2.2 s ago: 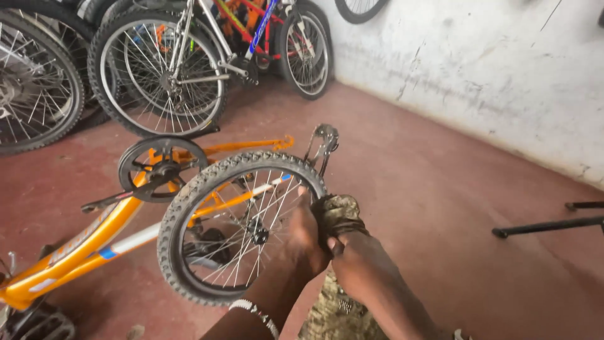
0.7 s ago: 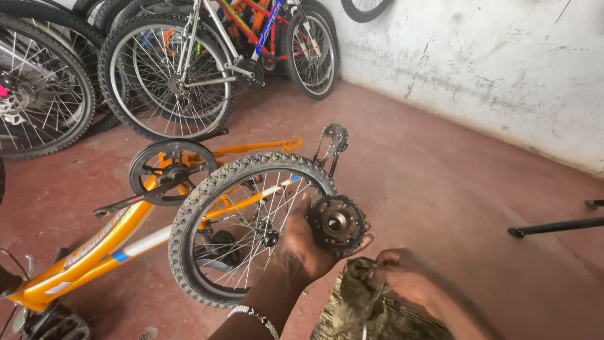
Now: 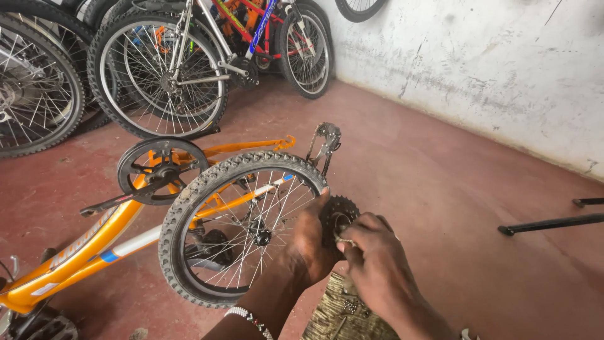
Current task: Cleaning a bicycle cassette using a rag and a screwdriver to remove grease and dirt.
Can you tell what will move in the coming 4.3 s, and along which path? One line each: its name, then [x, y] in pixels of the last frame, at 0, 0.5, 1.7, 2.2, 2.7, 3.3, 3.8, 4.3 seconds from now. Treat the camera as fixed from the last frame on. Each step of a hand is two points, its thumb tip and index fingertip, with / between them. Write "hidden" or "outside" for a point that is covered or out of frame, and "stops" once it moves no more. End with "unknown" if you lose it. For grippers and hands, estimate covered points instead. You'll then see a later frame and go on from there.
dark metal bicycle cassette: [340, 221] [353, 230] [347, 246] [346, 240] [339, 226] [347, 235] [346, 234] [354, 231]
greasy olive-beige rag: [347, 247] [345, 293] [364, 279] [362, 279] [336, 300] [395, 276] [357, 292] [347, 290]
left hand: [323, 191]/[357, 208] [347, 212]/[362, 222] [341, 204]/[364, 229] [337, 202]/[363, 224] [326, 196]/[351, 211] [334, 199]/[349, 212] [335, 205]/[354, 216] [349, 212]/[361, 218]
right hand: [343, 249]/[340, 245] [359, 253]/[353, 245] [363, 243]/[356, 238] [362, 236]/[358, 226] [346, 254]/[341, 260] [377, 228]/[388, 221] [355, 242]/[358, 235] [355, 243]/[351, 255]

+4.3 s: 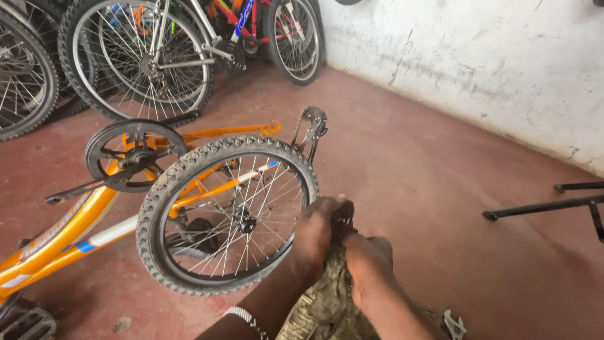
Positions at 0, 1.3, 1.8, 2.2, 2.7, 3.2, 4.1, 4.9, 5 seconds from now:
dark metal bicycle cassette: [342, 219] [326, 253] [330, 252] [334, 237] [330, 230] [322, 226] [350, 220] [327, 215] [327, 210]
greasy olive-beige rag: [335, 279] [346, 289] [356, 275] [392, 260] [366, 251] [380, 250] [337, 276] [354, 248] [342, 232]
left hand: [337, 199]/[349, 206] [319, 209]/[340, 227] [321, 205]/[336, 228] [317, 204]/[336, 210] [313, 199]/[333, 203] [304, 195]/[328, 199] [348, 209]/[360, 218] [314, 174]/[343, 195] [310, 171]/[346, 193]
right hand: [342, 231]/[339, 243] [335, 247]/[326, 247] [349, 233]/[346, 230] [395, 219]/[395, 215] [368, 245]/[368, 204] [392, 222]/[386, 236] [346, 230]/[331, 240] [349, 226]/[346, 204] [344, 233]/[335, 213]

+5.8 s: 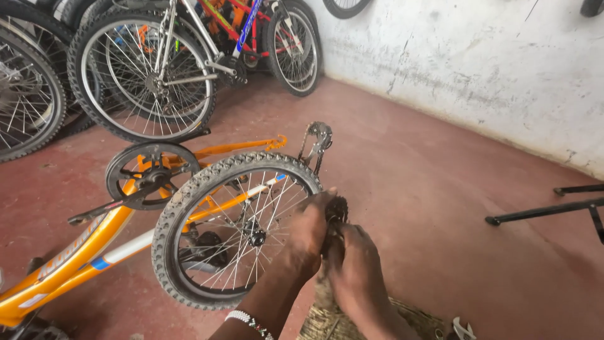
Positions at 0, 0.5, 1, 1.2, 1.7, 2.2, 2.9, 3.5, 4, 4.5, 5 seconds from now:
dark metal bicycle cassette: [335, 217] [337, 226] [336, 225] [337, 225] [340, 232] [336, 227] [349, 239] [336, 226] [351, 242] [338, 232] [351, 237]
greasy olive-beige rag: [327, 279] [376, 273] [378, 268] [380, 266] [381, 258] [379, 258] [355, 285] [361, 258] [364, 265] [371, 266] [367, 256]
left hand: [329, 193]/[338, 195] [321, 191]/[341, 203] [318, 190]/[332, 199] [319, 190]/[331, 199] [318, 186]/[339, 208] [313, 182]/[332, 206] [331, 203]/[346, 216] [309, 198]/[329, 205] [344, 210]/[354, 216] [324, 202]/[329, 202] [342, 211]/[351, 202]
right hand: [333, 245]/[329, 237] [388, 226]/[365, 236] [373, 219]/[371, 230] [377, 216]/[375, 230] [389, 213]/[379, 223] [389, 214]/[380, 223] [381, 224]/[373, 242] [366, 224]/[353, 232] [375, 234]/[375, 244] [395, 216]/[380, 223] [374, 225]/[371, 242]

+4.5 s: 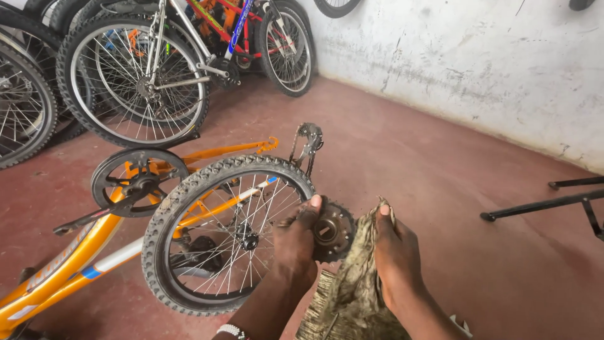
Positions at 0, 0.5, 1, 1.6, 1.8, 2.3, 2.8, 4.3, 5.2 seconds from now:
dark metal bicycle cassette: [329, 231] [342, 237] [343, 231] [334, 229] [330, 229] [328, 226] [334, 233] [327, 228] [334, 233]
greasy olive-beige rag: [363, 264] [360, 255] [355, 279] [359, 256] [371, 256] [376, 253] [360, 249] [351, 260] [350, 252]
left hand: [314, 202]/[320, 201] [333, 210]/[342, 201] [330, 204]/[337, 194] [321, 200]/[333, 192] [315, 199]/[328, 195] [314, 195]/[327, 189] [322, 203]/[332, 196] [317, 198]/[322, 191] [325, 201]/[337, 195]
right hand: [386, 214]/[372, 221] [366, 223]/[364, 240] [382, 223]/[361, 234] [359, 227]/[353, 223] [366, 226]/[359, 231] [375, 218]/[389, 241] [366, 231]/[363, 231] [355, 234]/[350, 232] [357, 212]/[337, 211]

